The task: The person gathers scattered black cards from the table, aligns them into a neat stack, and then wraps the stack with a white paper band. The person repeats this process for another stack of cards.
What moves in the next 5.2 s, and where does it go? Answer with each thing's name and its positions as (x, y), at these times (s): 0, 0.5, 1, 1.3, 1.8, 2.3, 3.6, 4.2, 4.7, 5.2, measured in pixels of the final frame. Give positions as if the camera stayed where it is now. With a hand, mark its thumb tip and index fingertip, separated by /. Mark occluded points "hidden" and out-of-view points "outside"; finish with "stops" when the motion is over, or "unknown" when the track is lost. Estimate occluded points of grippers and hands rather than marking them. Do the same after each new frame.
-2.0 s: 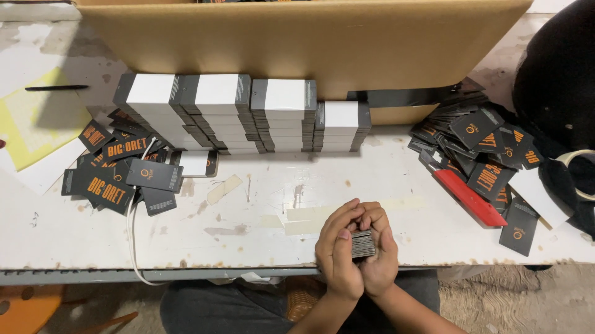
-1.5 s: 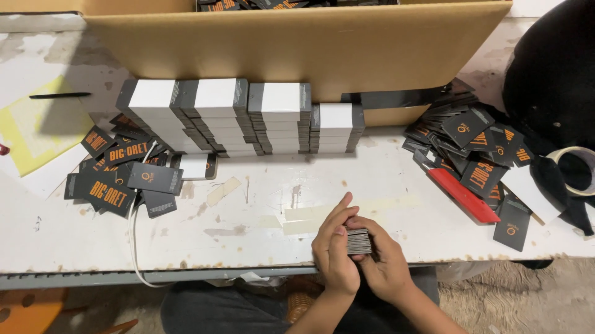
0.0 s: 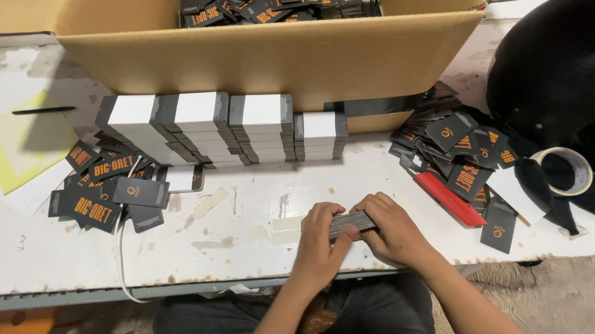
stack of black cards: (350, 223) (351, 225) (354, 224) (352, 225) (343, 224) (346, 223) (351, 224) (351, 225) (332, 231) (310, 237)
white paper band: (516, 193) (516, 193) (516, 193) (516, 193) (516, 193) (516, 193) (516, 193) (513, 189) (495, 205) (327, 243)
left hand: (354, 225)/(346, 213) (335, 236)/(337, 215) (335, 193)/(344, 215) (324, 201)/(332, 190) (353, 239)/(341, 204) (328, 230)/(333, 210) (335, 236)/(338, 222) (335, 235)/(340, 220) (321, 242)/(322, 224) (318, 243)/(286, 209)
right hand: (368, 232)/(356, 214) (356, 231)/(354, 211) (346, 236)/(354, 216) (346, 237)/(354, 215) (346, 235)/(352, 214) (358, 228)/(353, 210) (494, 184)/(499, 167) (526, 197)/(545, 183) (508, 228)/(514, 217) (341, 256)/(350, 241)

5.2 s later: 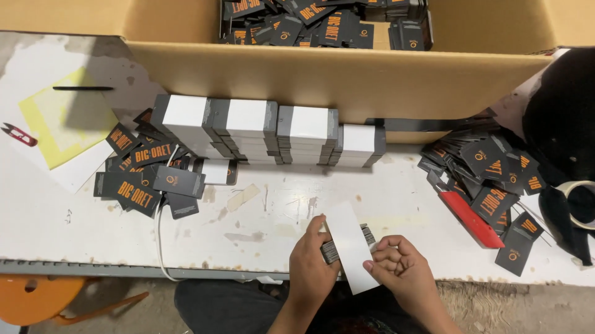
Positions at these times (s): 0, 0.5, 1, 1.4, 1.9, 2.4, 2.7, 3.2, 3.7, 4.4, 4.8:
stack of black cards: (342, 246) (346, 244) (348, 245) (350, 244) (349, 244) (350, 245) (349, 244) (351, 244) (344, 249) (351, 244) (359, 237)
left hand: (349, 252)/(322, 217) (343, 250)/(337, 235) (342, 247)/(338, 235) (344, 253)/(339, 235) (352, 268)/(340, 239) (350, 253)/(341, 236) (350, 251)/(341, 236) (336, 255)/(340, 237) (342, 255)/(340, 236) (340, 255)/(339, 242) (335, 262)/(341, 247)
right hand: (367, 265)/(377, 252) (366, 265)/(375, 255) (362, 263)/(375, 257) (359, 257)/(382, 251) (362, 255)/(379, 246) (361, 254)/(377, 244) (362, 253)/(377, 243) (361, 255)/(375, 241) (351, 252)/(344, 233) (352, 248)/(347, 233) (370, 268)/(382, 236)

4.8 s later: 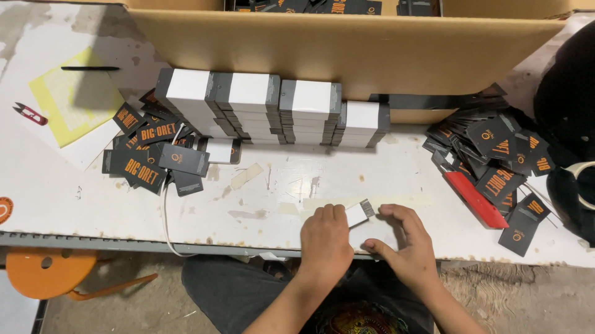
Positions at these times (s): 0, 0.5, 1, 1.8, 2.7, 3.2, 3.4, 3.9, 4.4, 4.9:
stack of black cards: (359, 213) (331, 223) (350, 287) (362, 310) (366, 256) (356, 241) (356, 224) (336, 208) (346, 206) (346, 210)
white paper band: (355, 215) (341, 245) (350, 272) (357, 310) (361, 253) (346, 251) (348, 242) (340, 210) (347, 203) (348, 203)
left hand: (334, 238)/(340, 223) (344, 243)/(336, 221) (367, 289)/(362, 267) (361, 306)/(371, 291) (355, 231)/(357, 233) (337, 252)/(351, 221) (330, 229)/(323, 187) (338, 218)/(333, 197) (330, 215)/(335, 193) (343, 222)/(338, 199)
right hand: (368, 242)/(382, 211) (358, 253)/(361, 249) (372, 270)/(378, 283) (376, 302)/(382, 259) (356, 229)/(336, 232) (351, 218)/(351, 234) (357, 210)/(347, 222) (344, 222)/(332, 193) (344, 233)/(345, 181) (356, 219)/(353, 194)

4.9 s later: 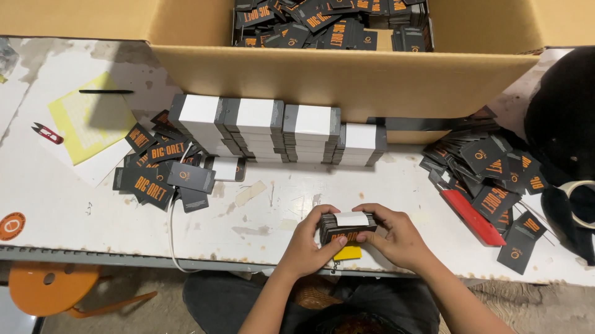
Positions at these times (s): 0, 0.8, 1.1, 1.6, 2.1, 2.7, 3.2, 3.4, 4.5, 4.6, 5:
stack of black cards: (348, 226) (349, 222) (347, 212) (351, 213) (345, 215) (346, 219) (344, 218) (346, 219) stops
white paper band: (351, 220) (347, 216) (344, 209) (345, 202) (344, 209) (347, 216) (344, 212) (348, 203) (348, 211) (349, 215) (351, 223)
left hand: (345, 238)/(340, 216) (341, 238)/(336, 203) (341, 222)/(344, 202) (332, 204)/(343, 198) (339, 217)/(346, 201) (345, 229)/(349, 208) (347, 227)/(348, 204) (339, 208)/(345, 205) (346, 211)/(351, 204) (351, 220)/(352, 208) (354, 239)/(355, 223)
right hand: (358, 235)/(355, 211) (357, 229)/(356, 211) (354, 224)/(356, 202) (358, 222)/(358, 199) (350, 225)/(347, 200) (350, 228)/(345, 201) (350, 226)/(350, 202) (351, 228)/(352, 202) (355, 229)/(359, 188) (355, 229)/(358, 191) (356, 223)/(351, 203)

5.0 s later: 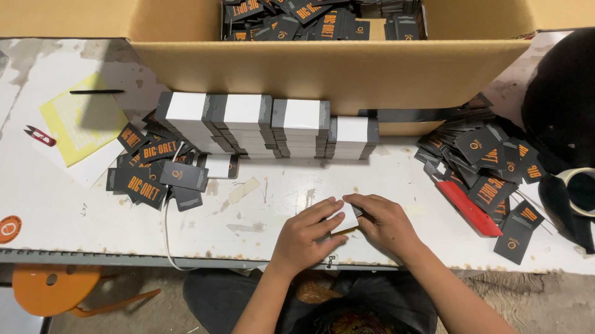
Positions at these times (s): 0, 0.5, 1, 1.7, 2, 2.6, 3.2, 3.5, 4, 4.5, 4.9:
stack of black cards: (342, 217) (337, 219) (335, 217) (339, 213) (335, 203) (339, 217) (344, 218) (338, 217) (338, 219) (344, 218) (336, 221)
white paper band: (344, 218) (339, 217) (337, 217) (339, 211) (335, 198) (338, 217) (338, 218) (336, 217) (337, 219) (344, 219) (337, 219)
left hand: (346, 234)/(347, 218) (336, 228)/(334, 207) (334, 226)/(337, 211) (337, 223)/(335, 202) (337, 214)/(332, 195) (344, 218)/(345, 200) (331, 214)/(340, 201) (341, 223)/(340, 201) (339, 217)/(340, 200) (334, 218)/(335, 206) (349, 229)/(335, 209)
right hand: (350, 217)/(343, 198) (348, 218)/(343, 201) (343, 223)/(339, 211) (349, 237)/(358, 208) (349, 228)/(348, 221) (347, 218)/(353, 223) (338, 218)/(348, 214) (342, 213)/(335, 205) (342, 207)/(341, 209) (347, 242)/(341, 211) (340, 226)/(342, 216)

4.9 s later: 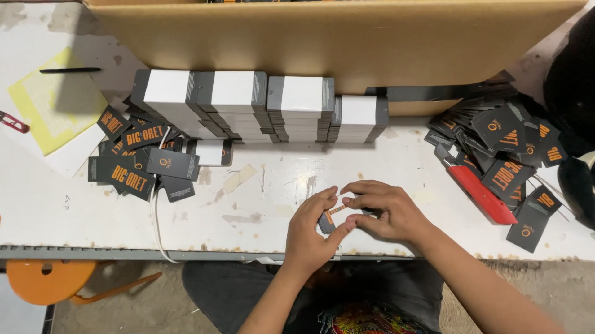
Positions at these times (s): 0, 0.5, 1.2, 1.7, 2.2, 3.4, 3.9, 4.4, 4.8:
stack of black cards: (339, 213) (342, 210) (349, 209) (348, 208) (347, 208) (347, 207) (347, 208) (346, 209) (355, 222)
white paper band: (341, 212) (342, 209) (346, 209) (347, 209) (345, 209) (346, 208) (347, 209) (346, 209) (355, 222)
piece of clear tape: hidden hidden hidden hidden hidden hidden hidden (418, 198) (373, 206)
left hand: (354, 222)/(338, 200) (349, 215)/(344, 203) (343, 215)/(345, 205) (343, 215)/(344, 205) (342, 212)/(343, 204) (341, 212)/(343, 203) (342, 212)/(343, 204) (342, 213)/(343, 204) (349, 224)/(352, 218)
right hand: (344, 219)/(346, 208) (344, 215)/(345, 210) (463, 184)/(456, 180) (391, 209)/(391, 209) (392, 210)/(389, 214) (394, 211)/(386, 211) (395, 206)/(388, 211) (441, 195)/(434, 199) (363, 257)/(397, 165)

